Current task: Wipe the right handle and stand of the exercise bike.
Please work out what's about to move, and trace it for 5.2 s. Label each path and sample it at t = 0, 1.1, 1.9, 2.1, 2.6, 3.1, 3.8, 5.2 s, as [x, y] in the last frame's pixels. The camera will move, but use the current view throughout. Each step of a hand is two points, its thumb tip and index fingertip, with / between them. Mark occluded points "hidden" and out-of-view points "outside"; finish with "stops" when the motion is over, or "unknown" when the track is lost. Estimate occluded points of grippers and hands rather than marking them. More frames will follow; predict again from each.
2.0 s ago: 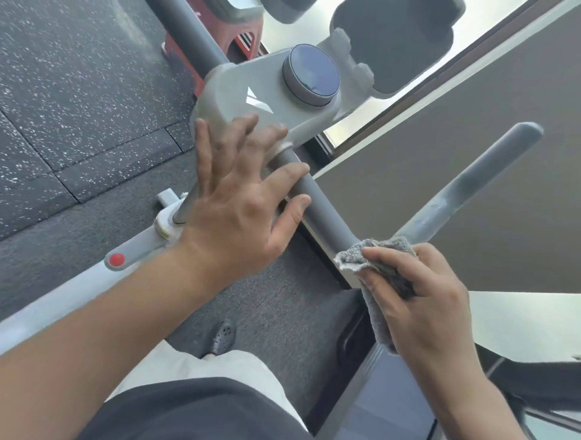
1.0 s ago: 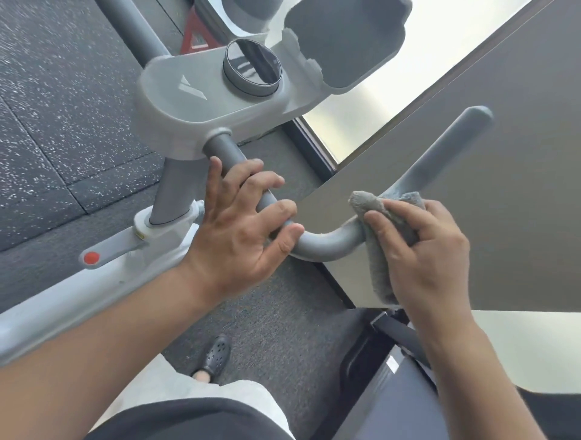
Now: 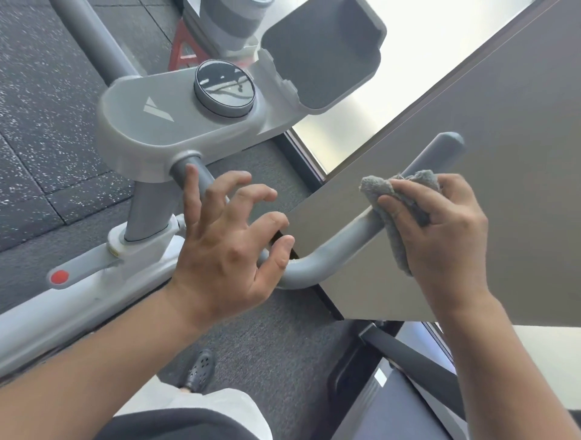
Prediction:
grey cleaning cloth: [402, 209] [423, 186] [364, 218] [381, 157] [347, 207] [303, 269] [333, 273] [445, 169]
left hand: [285, 232]/[276, 229] [280, 227]/[273, 233] [251, 206]/[247, 204] [251, 204]/[248, 206] [251, 207]/[245, 212] [252, 208]/[243, 215] [255, 211]/[249, 216] [276, 228]/[264, 221]
right hand: [390, 197]/[395, 182] [410, 176]/[416, 162] [336, 198]/[343, 217] [377, 154]/[387, 163] [357, 198]/[346, 209] [273, 231]/[289, 253] [327, 266]/[330, 245] [456, 173]/[451, 156]

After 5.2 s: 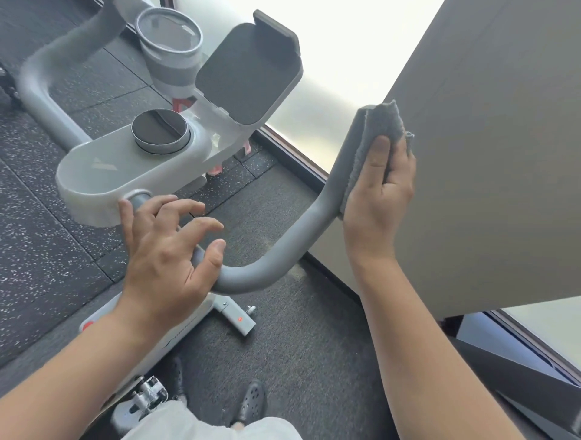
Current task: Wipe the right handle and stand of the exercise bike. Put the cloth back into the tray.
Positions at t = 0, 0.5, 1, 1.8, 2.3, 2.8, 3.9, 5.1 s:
grey cleaning cloth: [377, 141] [357, 174] [315, 238] [217, 299] [174, 293] [112, 245] outside hidden
left hand: [220, 240]/[219, 236] [218, 240]/[219, 236] [193, 254]/[199, 230] [165, 251]/[181, 221] [120, 226]/[136, 207] [74, 233]/[91, 218] outside unknown
right hand: [382, 141]/[385, 127] [350, 173]/[358, 161] [309, 232]/[311, 220] [204, 283]/[249, 282] [190, 280]/[193, 289] [117, 222]/[133, 235] outside unknown

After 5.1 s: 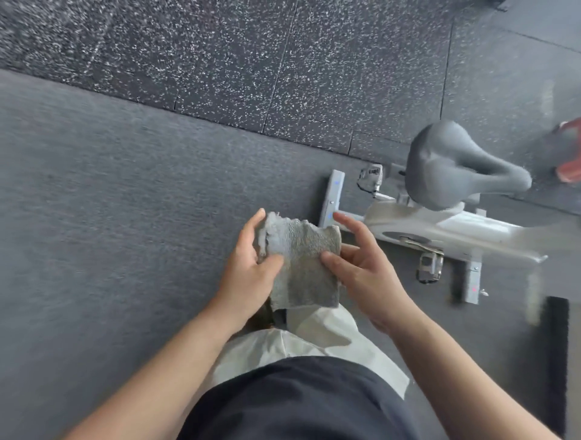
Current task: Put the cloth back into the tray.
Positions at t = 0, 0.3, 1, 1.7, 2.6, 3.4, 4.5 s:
grey cleaning cloth: [301, 259] [289, 163] outside outside outside outside outside
left hand: [282, 256]/[269, 209] [278, 147]/[252, 106] outside outside outside outside outside
right hand: [324, 255]/[330, 218] [313, 165]/[315, 134] outside outside outside outside outside

